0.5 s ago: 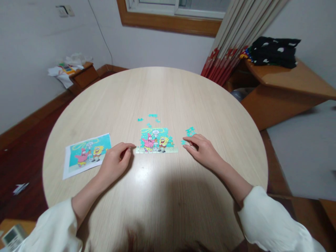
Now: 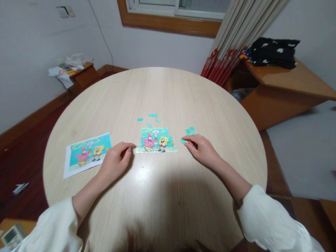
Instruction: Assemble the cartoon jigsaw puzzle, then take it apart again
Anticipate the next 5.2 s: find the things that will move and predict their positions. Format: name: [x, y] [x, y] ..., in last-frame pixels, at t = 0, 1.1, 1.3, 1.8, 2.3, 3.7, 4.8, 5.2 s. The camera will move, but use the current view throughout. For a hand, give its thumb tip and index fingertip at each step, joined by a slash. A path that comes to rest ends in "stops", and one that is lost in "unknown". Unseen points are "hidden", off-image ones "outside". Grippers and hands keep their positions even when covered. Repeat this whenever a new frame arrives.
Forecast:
right hand: [185, 143]/[181, 141] [185, 143]/[180, 141] [186, 143]/[179, 141] [185, 143]/[181, 142] [192, 138]/[189, 139] [196, 135]/[188, 129] stops

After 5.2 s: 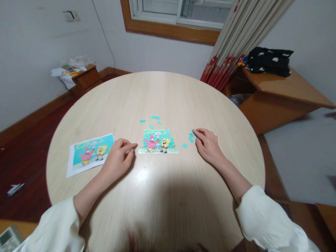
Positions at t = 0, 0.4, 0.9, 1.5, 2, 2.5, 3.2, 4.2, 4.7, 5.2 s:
left hand: [132, 149]/[138, 146] [132, 150]/[139, 147] [133, 150]/[139, 148] [133, 150]/[138, 148] [133, 150]/[139, 148] [132, 150]/[139, 148] [133, 151]/[138, 150] [144, 156]/[149, 145] [145, 157]/[149, 146] [142, 151]/[146, 146]
right hand: [198, 139]/[190, 131] [198, 139]/[190, 131] [197, 138]/[190, 132] [197, 138]/[190, 131] [197, 138]/[191, 132] [197, 138]/[190, 132] [196, 137]/[191, 132] [170, 125]/[166, 126] unknown

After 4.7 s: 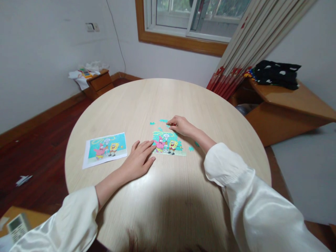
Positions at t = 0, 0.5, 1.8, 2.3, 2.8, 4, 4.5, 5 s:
turquoise and yellow jigsaw piece: [169, 127] [170, 128] [151, 131] [154, 132] stops
left hand: [153, 157]/[157, 146] [151, 151]/[155, 147] [150, 132]/[152, 130] [150, 133]/[153, 132] [151, 134]/[152, 134] [146, 138]/[155, 138] [143, 136]/[154, 135] [144, 137]/[153, 139]

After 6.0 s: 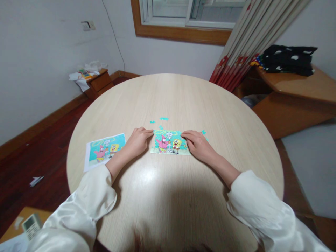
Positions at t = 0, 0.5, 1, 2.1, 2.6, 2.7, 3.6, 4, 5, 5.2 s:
left hand: [144, 138]/[155, 139] [143, 135]/[154, 133] [143, 135]/[154, 133] [152, 141]/[152, 135] [151, 133]/[148, 133] [144, 127]/[139, 136] [138, 127]/[130, 136] [142, 127]/[141, 130] [149, 129]/[151, 126] [147, 128]/[150, 126]
right hand: [187, 139]/[178, 137] [186, 139]/[179, 139] [186, 139]/[178, 139] [186, 139]/[179, 139] [187, 138]/[180, 139] [187, 138]/[180, 139] [187, 138]/[180, 139] [187, 138]/[180, 139] [195, 133]/[187, 132] [203, 128]/[196, 128]

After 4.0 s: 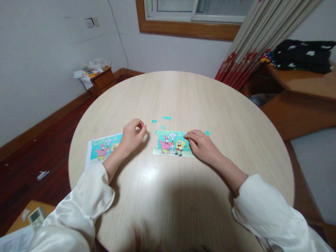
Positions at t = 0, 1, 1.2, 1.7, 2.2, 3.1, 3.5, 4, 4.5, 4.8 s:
long turquoise jigsaw section: [167, 118] [167, 118] [167, 118] [167, 118] [168, 117] [161, 120] [152, 130] [154, 143] stops
left hand: [144, 126]/[143, 130] [150, 128]/[153, 125] [148, 128]/[152, 125] [146, 126]/[150, 127] [165, 118]/[165, 116] [160, 121]/[159, 119] [152, 129]/[149, 127] [153, 144]/[151, 144] stops
right hand: [190, 139]/[182, 140] [198, 133]/[190, 133] [207, 129]/[200, 128] [207, 129]/[199, 129] [207, 129]/[199, 129] [199, 128]/[192, 128] [166, 118]/[164, 117] [163, 118]/[161, 119] [163, 119]/[160, 119] [164, 116]/[162, 118]

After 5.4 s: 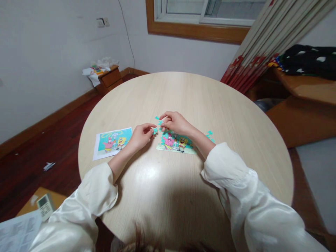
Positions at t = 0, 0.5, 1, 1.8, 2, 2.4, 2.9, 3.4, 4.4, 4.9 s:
long turquoise jigsaw section: [155, 131] [157, 132] [150, 130] [147, 130] [148, 131] [148, 130] [144, 128] [141, 126] [157, 121] [164, 119]
notched turquoise jigsaw piece: [157, 118] [157, 118] [157, 118] [154, 124] [152, 127] [153, 126] [153, 126] [153, 126] hidden hidden
plain turquoise jigsaw piece: [209, 133] [209, 133] [209, 133] [209, 133] [209, 133] [210, 133] [211, 133] [210, 132] [197, 125] [185, 120]
left hand: [154, 131]/[157, 129] [160, 131]/[158, 133] [150, 128]/[150, 130] [148, 132]/[146, 136] [148, 133]/[146, 137] [149, 131]/[147, 135] [145, 128]/[141, 127] [143, 126]/[140, 122] [156, 123]/[158, 122] [162, 118]/[165, 118]
right hand: [160, 125]/[158, 122] [156, 131]/[156, 130] [180, 121]/[176, 121] [156, 125]/[154, 126] [155, 127]/[152, 128] [168, 116]/[164, 114] [214, 135]/[209, 134] [212, 134]/[207, 131] [197, 125]/[194, 124] [185, 119]/[183, 121]

